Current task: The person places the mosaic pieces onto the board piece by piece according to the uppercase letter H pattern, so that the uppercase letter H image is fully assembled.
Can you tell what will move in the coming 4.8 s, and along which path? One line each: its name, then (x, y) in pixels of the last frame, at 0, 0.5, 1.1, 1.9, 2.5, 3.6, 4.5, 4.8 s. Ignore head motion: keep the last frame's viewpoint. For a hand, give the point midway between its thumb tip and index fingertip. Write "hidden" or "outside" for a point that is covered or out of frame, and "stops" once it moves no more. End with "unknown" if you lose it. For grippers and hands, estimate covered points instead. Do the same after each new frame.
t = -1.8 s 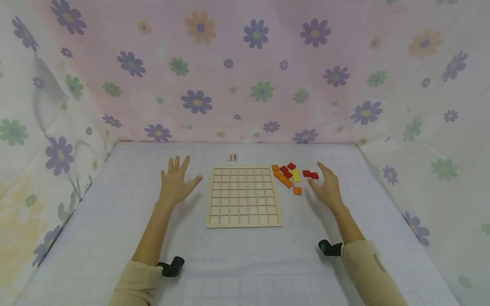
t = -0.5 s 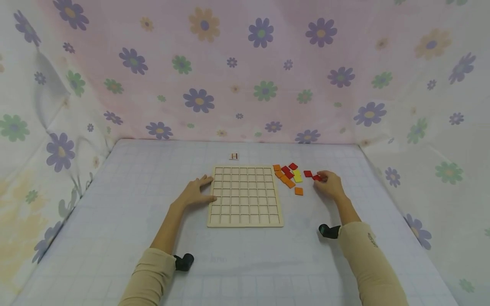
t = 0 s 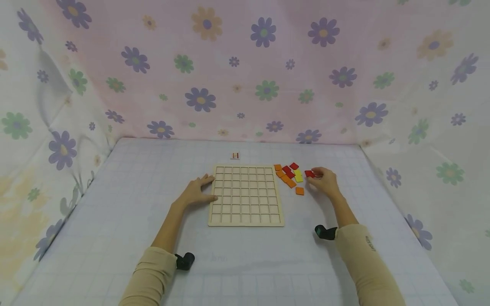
red square tile: (313, 174) (277, 172) (237, 173) (227, 175) stops
right hand: (315, 175) (281, 173) (240, 174) (230, 175) (230, 177) (300, 170) (315, 174) (316, 175)

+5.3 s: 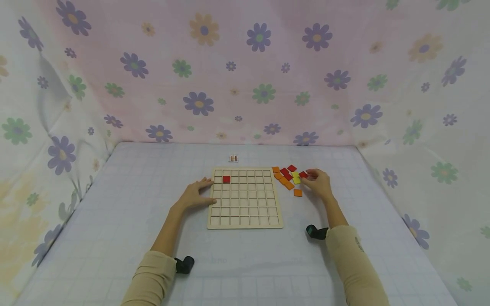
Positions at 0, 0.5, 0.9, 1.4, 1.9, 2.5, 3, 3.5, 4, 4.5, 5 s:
red square tile: (303, 174) (285, 173) (266, 175) (246, 178) (231, 182) (225, 185) stops
right hand: (309, 176) (291, 175) (271, 177) (250, 179) (236, 184) (230, 185) (230, 186) (229, 187) (231, 185) (257, 174) (293, 168)

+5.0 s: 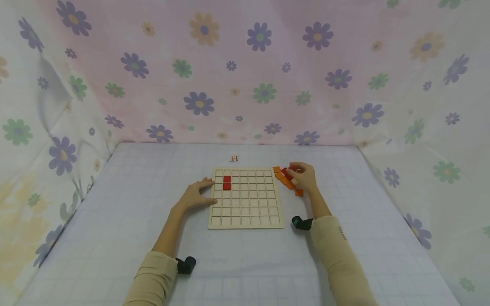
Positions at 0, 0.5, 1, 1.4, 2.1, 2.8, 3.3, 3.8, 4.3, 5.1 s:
red square tile: (293, 167) (293, 167) (292, 169) (293, 170) (293, 170) (281, 168) (259, 176) (238, 185) (227, 194) (227, 197)
right hand: (294, 168) (299, 167) (297, 168) (298, 169) (298, 169) (286, 169) (265, 178) (243, 187) (231, 196) (229, 198)

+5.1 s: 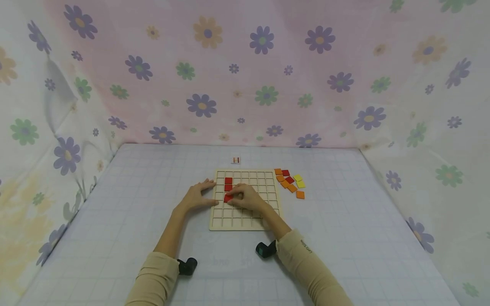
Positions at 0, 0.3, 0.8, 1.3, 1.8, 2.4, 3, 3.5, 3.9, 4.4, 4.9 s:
red square tile: (286, 173) (286, 173) (286, 173) (286, 173) (286, 173) (286, 173) (286, 172) (288, 172) (280, 172) (251, 186) (233, 197)
right hand: (231, 199) (231, 197) (231, 199) (231, 197) (232, 196) (278, 171) (291, 172) (293, 173) (285, 173) (257, 188) (237, 199)

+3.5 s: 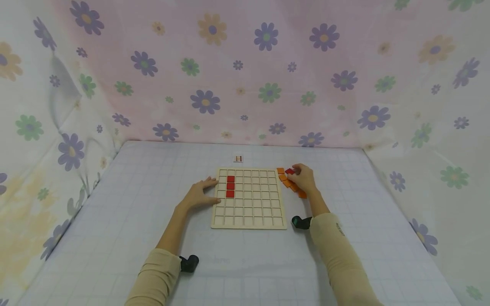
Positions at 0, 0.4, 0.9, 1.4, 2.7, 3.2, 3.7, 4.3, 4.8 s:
red square tile: (290, 171) (283, 170) (253, 183) (235, 194) (228, 200) stops
right hand: (295, 172) (288, 172) (259, 186) (239, 197) (234, 201) (262, 189) (297, 180) stops

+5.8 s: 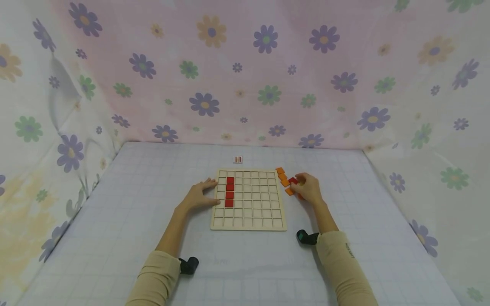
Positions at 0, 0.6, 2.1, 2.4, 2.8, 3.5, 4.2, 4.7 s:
red square tile: (293, 181) (263, 187) (233, 211) (231, 211) stops
right hand: (299, 181) (269, 190) (234, 212) (233, 213) (231, 214) (264, 192) (309, 179) (307, 179)

